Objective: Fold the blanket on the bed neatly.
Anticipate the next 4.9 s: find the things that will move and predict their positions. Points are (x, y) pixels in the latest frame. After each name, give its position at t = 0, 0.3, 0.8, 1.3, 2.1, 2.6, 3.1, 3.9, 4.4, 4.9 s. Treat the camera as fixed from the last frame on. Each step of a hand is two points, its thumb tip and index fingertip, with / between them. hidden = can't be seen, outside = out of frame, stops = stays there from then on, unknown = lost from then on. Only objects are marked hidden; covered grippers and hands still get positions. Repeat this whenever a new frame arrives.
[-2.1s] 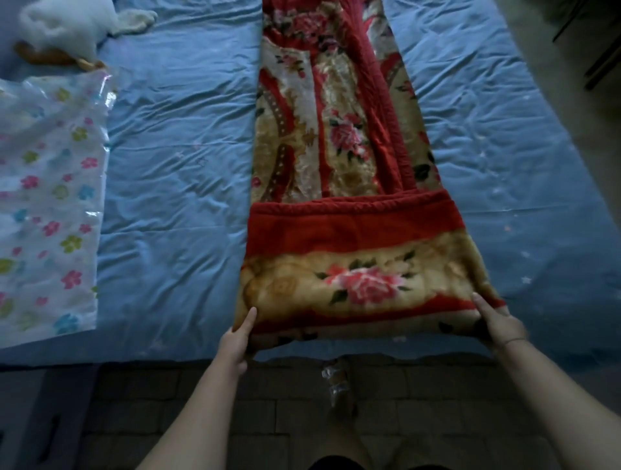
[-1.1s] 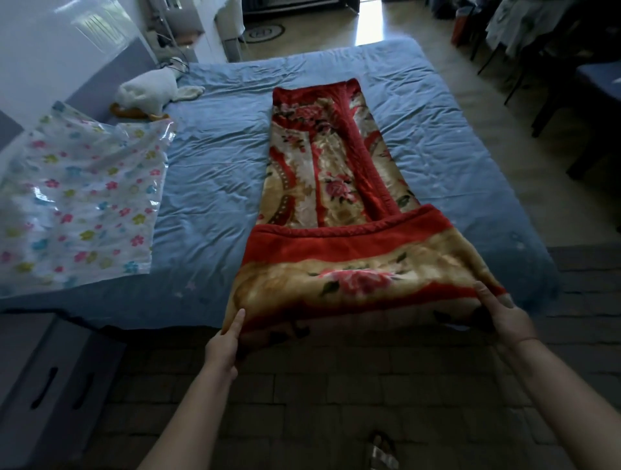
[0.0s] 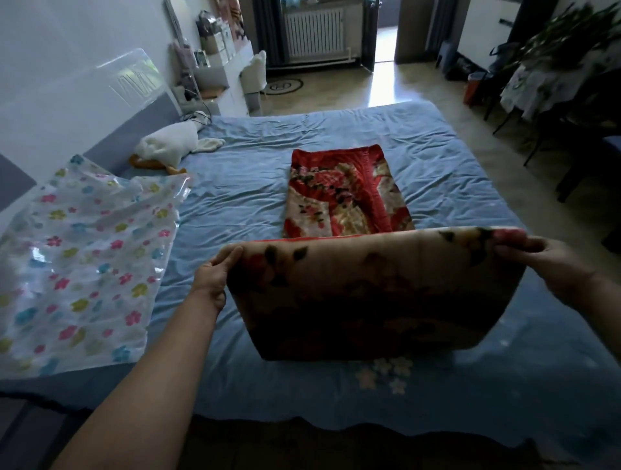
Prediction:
red and gold floral blanket: (364, 262) (359, 246) (350, 245) (346, 242) (353, 253) (353, 251) (352, 245) (349, 257) (350, 255) (367, 299)
left hand: (242, 253)/(241, 250) (264, 233)/(262, 233) (288, 221)/(285, 231) (284, 272)/(295, 282) (274, 298)/(272, 308) (278, 254)/(273, 258) (314, 265)/(300, 249) (286, 307)/(271, 318) (279, 345)/(275, 355) (273, 386)/(267, 394)
right hand: (498, 253)/(493, 241) (458, 222)/(458, 221) (414, 214)/(417, 217) (410, 261)/(416, 270) (439, 279)/(442, 295) (430, 252)/(431, 251) (384, 258)/(394, 243) (423, 294)/(443, 317) (432, 326)/(442, 343) (484, 377)/(491, 389)

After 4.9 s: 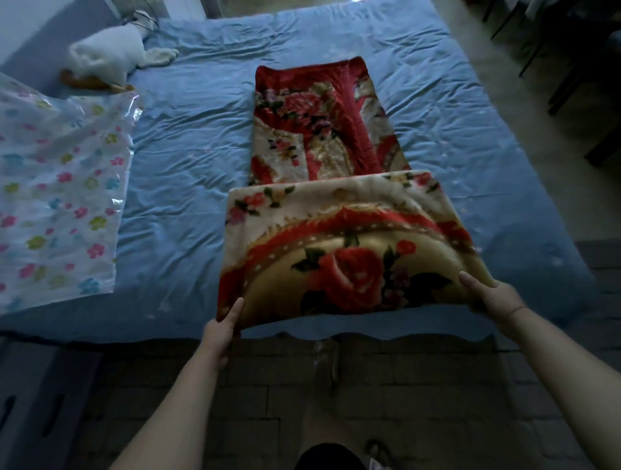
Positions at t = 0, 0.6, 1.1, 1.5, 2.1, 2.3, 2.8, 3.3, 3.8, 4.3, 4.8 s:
red and gold floral blanket: (340, 208) (338, 298) (319, 226) (322, 173) (324, 180) (324, 180) (324, 180) (322, 180) (323, 178) (344, 253) (330, 203)
left hand: (244, 299)/(240, 308) (214, 444)/(220, 449) (171, 248)/(192, 257) (195, 112)/(217, 130) (313, 207)/(298, 199) (313, 202)/(298, 185) (273, 208)/(245, 203) (254, 240)/(243, 252) (242, 243)/(232, 234) (235, 329)/(228, 329) (207, 204)/(210, 206)
right hand: (455, 273)/(462, 286) (519, 457)/(505, 437) (494, 243)/(483, 255) (434, 95)/(424, 111) (322, 206)/(333, 195) (321, 203)/(329, 188) (378, 198)/(411, 188) (396, 222)/(405, 228) (405, 211)/(413, 220) (477, 299)/(475, 308) (461, 169)/(447, 185)

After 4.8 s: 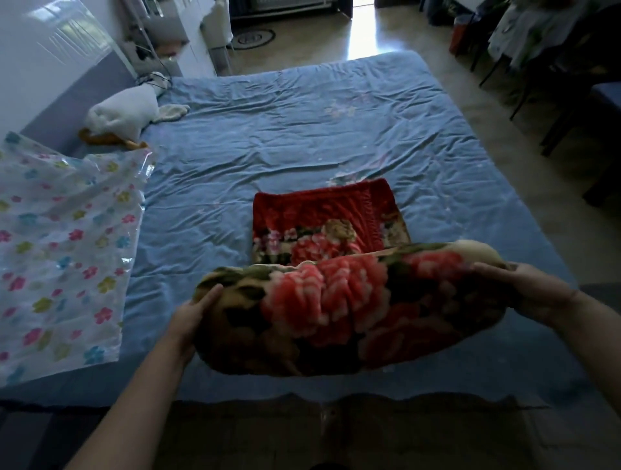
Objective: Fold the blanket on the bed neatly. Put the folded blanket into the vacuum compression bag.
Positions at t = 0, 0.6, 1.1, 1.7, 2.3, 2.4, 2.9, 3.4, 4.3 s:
red and gold floral blanket: (344, 286) (340, 239) (332, 244) stops
flower-print plastic vacuum bag: (64, 257) (64, 257) (64, 257) (64, 257) (64, 257) (64, 257) (79, 271) (84, 261) (147, 242)
left hand: (223, 290)/(225, 292) (291, 190)/(273, 176) (310, 222)/(298, 205) (281, 231)/(266, 219) (108, 337)/(91, 336) (89, 348)/(72, 348) (46, 372)/(27, 367) (79, 333)/(62, 321) (151, 298)/(137, 285)
right hand: (480, 278)/(463, 274) (354, 175)/(377, 166) (332, 217)/(347, 204) (319, 219)/(332, 207) (171, 288)/(179, 291) (154, 298)/(158, 302) (111, 343)/(119, 353) (147, 298)/(143, 299) (193, 262)/(199, 272)

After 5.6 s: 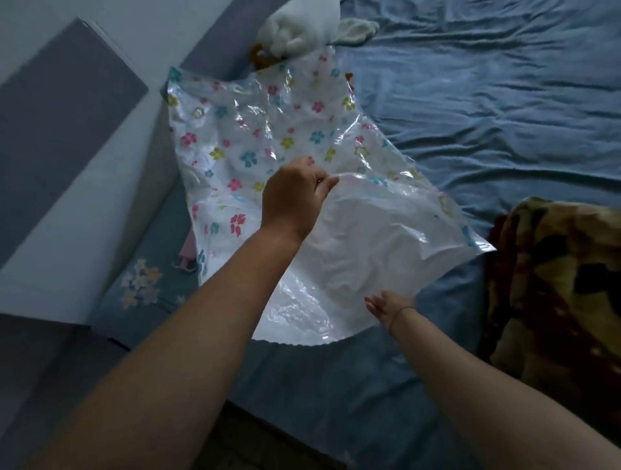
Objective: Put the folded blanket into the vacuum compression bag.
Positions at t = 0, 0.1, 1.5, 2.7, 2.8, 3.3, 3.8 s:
red and gold floral blanket: (558, 300) (558, 300) (558, 300) (587, 320) (581, 316) (590, 327) outside
flower-print plastic vacuum bag: (301, 194) (300, 194) (304, 188) (303, 198) (300, 201) (301, 206) (309, 204)
left hand: (335, 174)/(323, 185) (329, 145)/(316, 160) (408, 179)/(398, 185) (444, 139)/(427, 156) (434, 143)/(419, 159) (439, 151)/(425, 169) (464, 168)/(446, 185)
right hand: (382, 295)/(375, 294) (380, 279)/(372, 278) (502, 253)/(501, 259) (556, 229)/(548, 200) (552, 227)/(536, 204) (545, 239)/(543, 238) (604, 293)/(565, 265)

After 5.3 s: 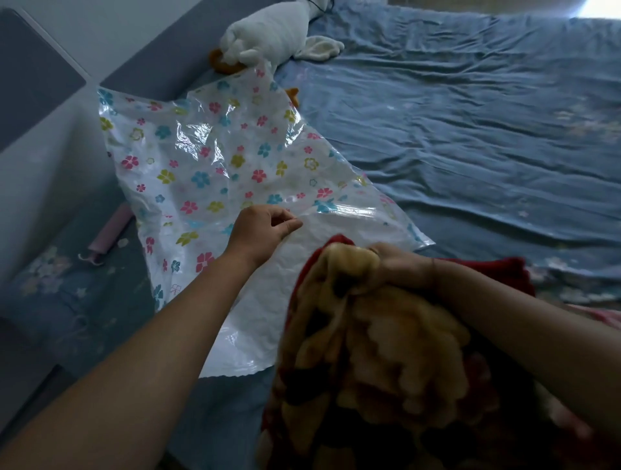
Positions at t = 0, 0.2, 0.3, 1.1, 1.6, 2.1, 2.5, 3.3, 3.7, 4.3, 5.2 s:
red and gold floral blanket: (417, 368) (368, 331) (366, 324) (422, 339) (391, 365) (367, 354) (351, 345) (404, 339) (381, 331) (385, 335) (398, 330)
flower-print plastic vacuum bag: (238, 208) (232, 193) (226, 187) (219, 219) (213, 227) (218, 249) (197, 262) (183, 269) (218, 243) (225, 262) (238, 253)
left hand: (300, 221)/(295, 222) (283, 203)/(277, 205) (281, 200)/(274, 203) (309, 277)/(305, 277) (231, 375)/(177, 365) (214, 373)/(217, 379) (233, 408)/(239, 412) (297, 351)/(270, 323) (275, 318)/(273, 308) (331, 340)/(332, 338) (342, 352)/(312, 326)
right hand: (355, 293)/(341, 277) (323, 230)/(317, 216) (324, 223)/(323, 216) (342, 319)/(362, 284) (309, 423)/(305, 431) (282, 390)/(276, 372) (271, 355)/(259, 332) outside/(536, 456) (475, 424)/(467, 411) (396, 276)/(421, 233) (391, 229)/(374, 206)

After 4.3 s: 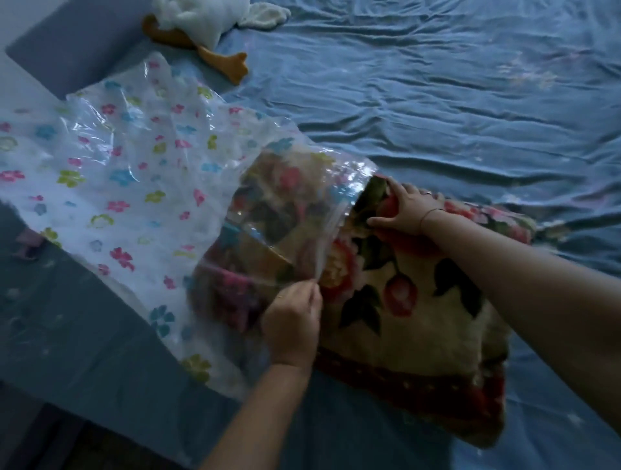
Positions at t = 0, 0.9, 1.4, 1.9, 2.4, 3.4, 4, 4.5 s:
red and gold floral blanket: (364, 281) (376, 273) (376, 273) (376, 273) (363, 272) (324, 253) (334, 259) (333, 263)
flower-print plastic vacuum bag: (180, 208) (195, 205) (232, 195) (255, 207) (280, 210) (257, 189) (214, 211) (214, 211)
left hand: (310, 285)/(311, 286) (322, 297)/(288, 276) (356, 286)/(345, 273) (381, 329)/(368, 317) (440, 342)/(375, 299) (345, 284)/(339, 269) (256, 335)/(225, 329) (299, 318)/(317, 317)
right hand: (369, 220)/(388, 176) (359, 170)/(339, 150) (428, 196)/(418, 191) (444, 201)/(432, 197) (442, 312)/(492, 275) (399, 276)/(418, 276) (307, 352)/(292, 278) (303, 322)/(298, 270)

